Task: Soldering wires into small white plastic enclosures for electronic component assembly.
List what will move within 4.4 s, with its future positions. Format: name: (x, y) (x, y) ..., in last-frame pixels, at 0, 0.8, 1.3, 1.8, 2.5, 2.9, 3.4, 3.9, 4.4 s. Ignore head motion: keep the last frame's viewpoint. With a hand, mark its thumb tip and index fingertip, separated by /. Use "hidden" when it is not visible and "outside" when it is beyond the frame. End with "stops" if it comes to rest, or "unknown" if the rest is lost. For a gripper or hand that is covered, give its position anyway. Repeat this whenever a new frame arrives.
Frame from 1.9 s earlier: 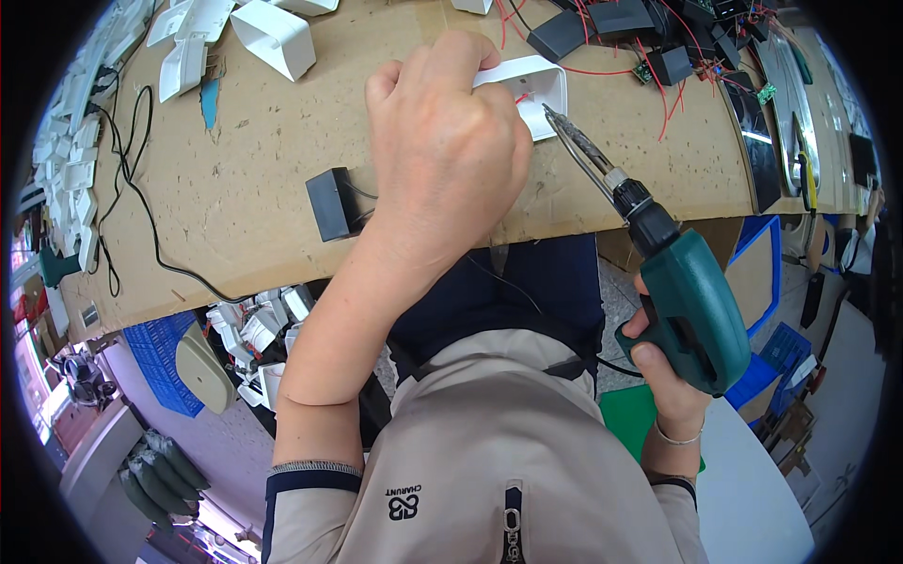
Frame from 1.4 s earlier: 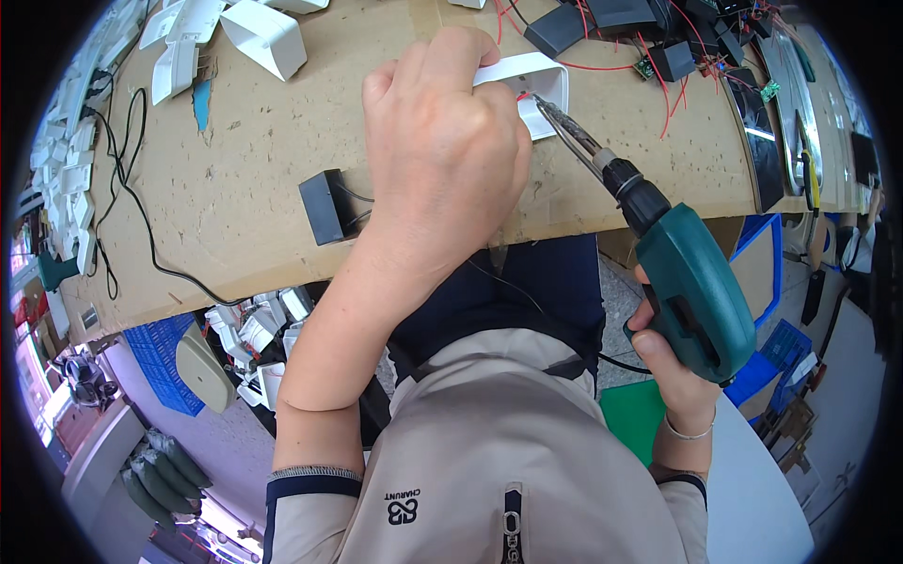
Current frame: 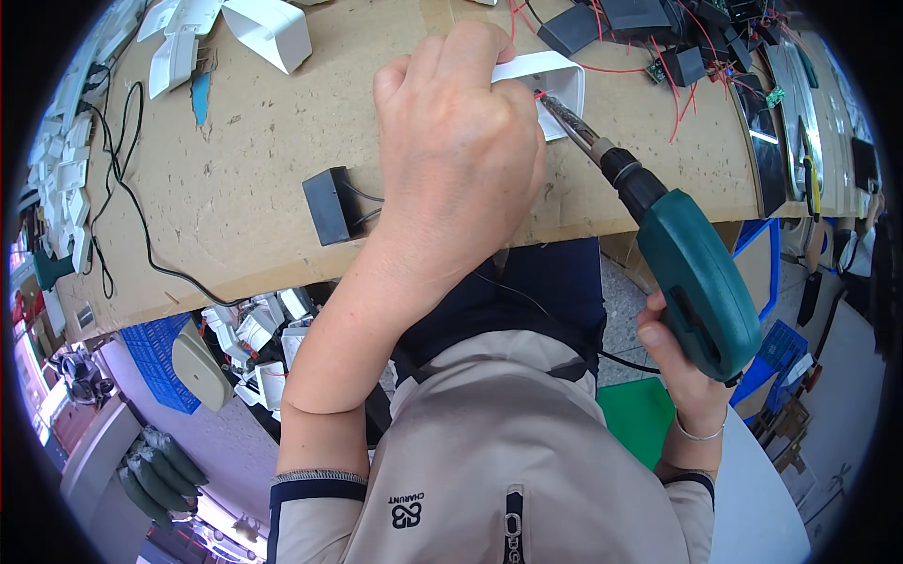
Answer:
white plastic enclosure: (531, 97) (532, 96) (532, 95) (532, 95) (532, 94) (532, 94) (524, 98) (515, 101) (501, 98)
green soldering gun: (676, 240) (679, 247) (677, 240) (678, 245) (678, 251) (700, 280) (744, 303) (744, 295) (745, 295)

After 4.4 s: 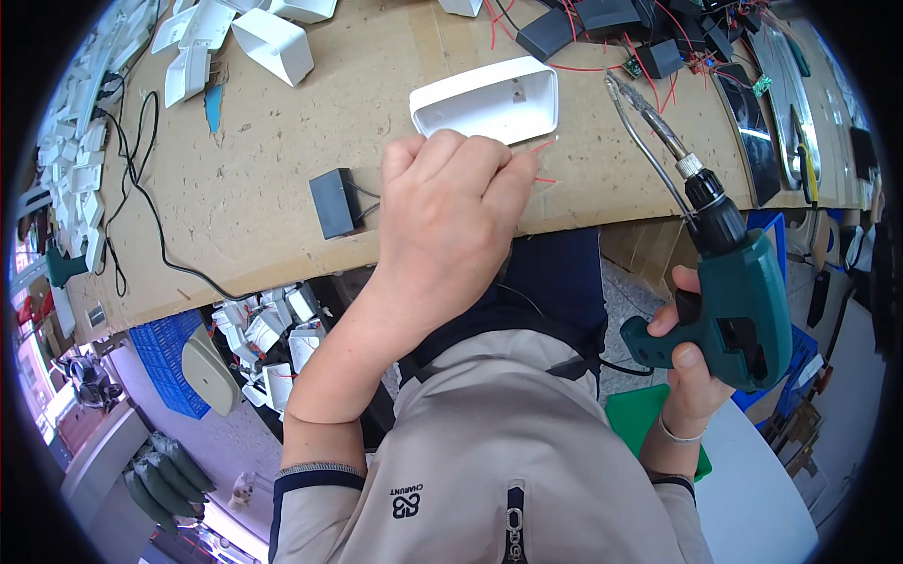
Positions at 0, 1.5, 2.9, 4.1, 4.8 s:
green soldering gun: (735, 278) (706, 288) (699, 285) (802, 262) (745, 292)
black box module with red wires: (336, 203) (345, 201) (363, 194) (359, 200) (346, 202)
left hand: (508, 186)/(523, 167) (520, 188)/(520, 184) (538, 187)/(537, 188) (477, 160)/(496, 144) (491, 130)/(496, 115)
right hand: (681, 344)/(711, 258) (692, 334)/(681, 276) (681, 334)/(670, 276) (788, 283)/(783, 247) (720, 359)/(719, 277)

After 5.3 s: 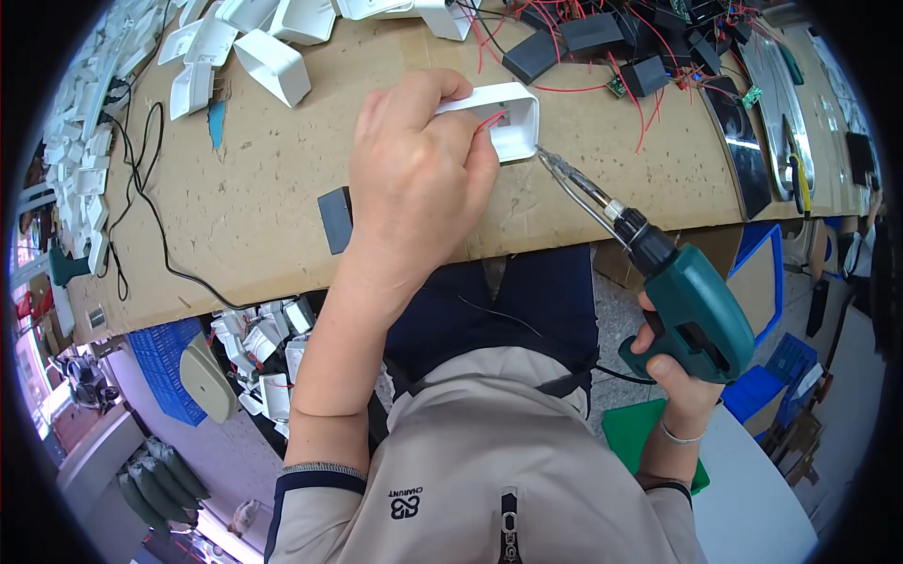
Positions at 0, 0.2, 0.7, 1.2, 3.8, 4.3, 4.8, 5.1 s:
green soldering gun: (683, 289) (679, 286) (679, 282) (669, 259) (658, 233) (654, 234) (654, 237) (648, 247)
left hand: (473, 134)/(466, 126) (476, 136)/(470, 130) (476, 123)/(470, 115) (475, 129)/(469, 128) (486, 121)/(480, 112) (484, 120)/(477, 110) unknown
right hand: (651, 365)/(672, 277) (640, 362)/(663, 286) (638, 361)/(666, 276) (625, 340)/(667, 257) (616, 326)/(666, 242) (614, 325)/(665, 240) (611, 333)/(665, 252) (603, 339)/(658, 253)

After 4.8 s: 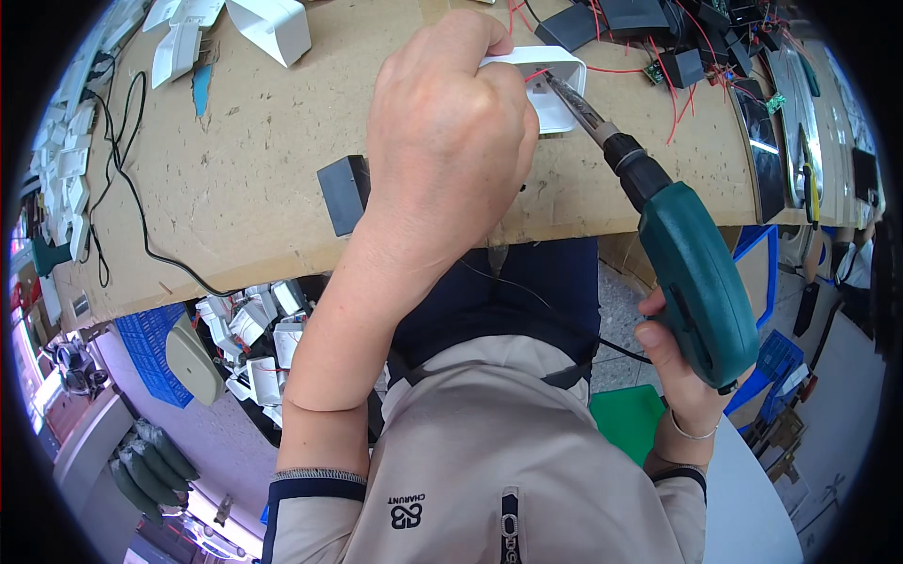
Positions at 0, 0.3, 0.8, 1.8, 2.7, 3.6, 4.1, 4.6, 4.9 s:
white plastic enclosure: (533, 90) (532, 89) (536, 90) (534, 89) (535, 90) (535, 88) (535, 89) (505, 86) (505, 85)
green soldering gun: (680, 234) (675, 244) (687, 237) (684, 234) (691, 243) (707, 280) (745, 315) (729, 306) (719, 312)
right hand: (630, 330)/(689, 250) (624, 338)/(684, 251) (632, 324)/(693, 246) (660, 314)/(714, 233) (642, 335)/(707, 251) (642, 360)/(700, 276) (681, 386)/(721, 299) (670, 379)/(710, 292) (661, 384)/(702, 297)

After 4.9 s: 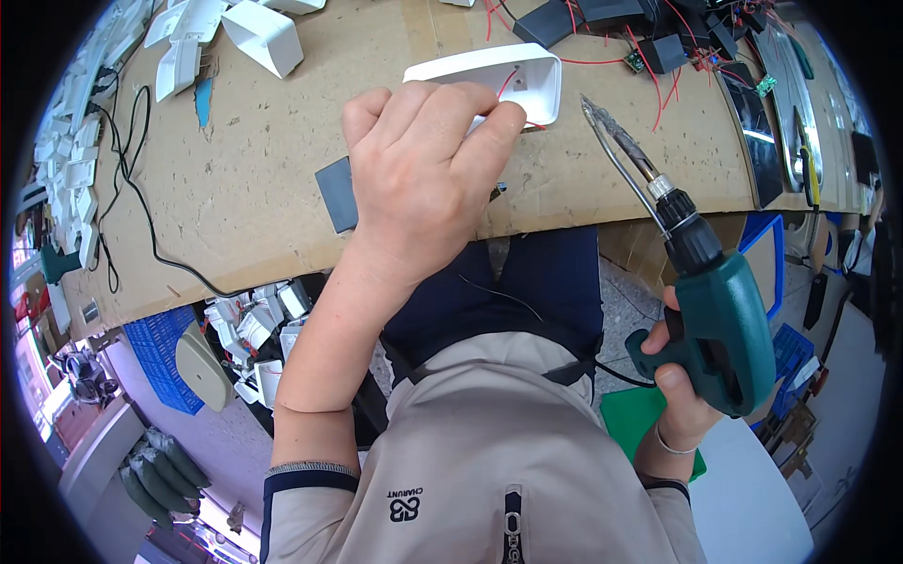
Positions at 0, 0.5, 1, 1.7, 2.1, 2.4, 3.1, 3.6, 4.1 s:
white plastic enclosure: (484, 83) (489, 86) (500, 90) (521, 88) (518, 87) (518, 86) (519, 86) (517, 85) (524, 86)
green soldering gun: (715, 298) (700, 297) (688, 289) (669, 271) (652, 244) (653, 243) (653, 238) (661, 242) (670, 247)
left hand: (490, 138)/(511, 114) (482, 127)/(489, 112) (476, 100)/(469, 93) (504, 88)/(500, 80) (524, 77)/(517, 72) (525, 70)/(517, 68) (521, 73)/(512, 68) (522, 69)/(507, 69) (510, 83)/(500, 83)
right hand: (658, 373)/(698, 284) (644, 374)/(690, 281) (631, 368)/(671, 278) (604, 350)/(662, 266) (595, 328)/(649, 250) stops

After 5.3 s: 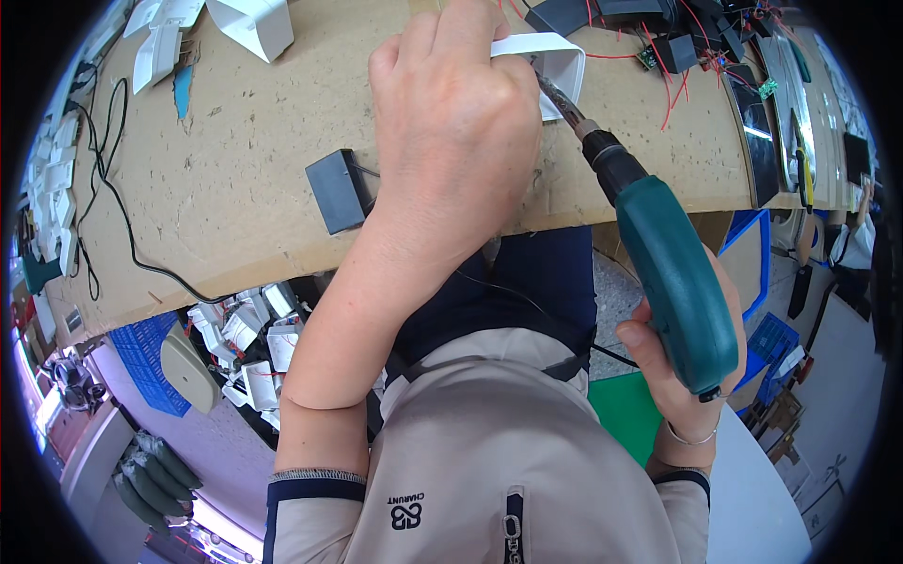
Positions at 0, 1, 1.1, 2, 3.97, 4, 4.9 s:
green soldering gun: (659, 233) (663, 231) (669, 234) (688, 269) hidden hidden (748, 298)
right hand: (612, 331)/(673, 245) (611, 340)/(672, 249) (613, 342)/(672, 253) (626, 362)/(684, 277) unknown

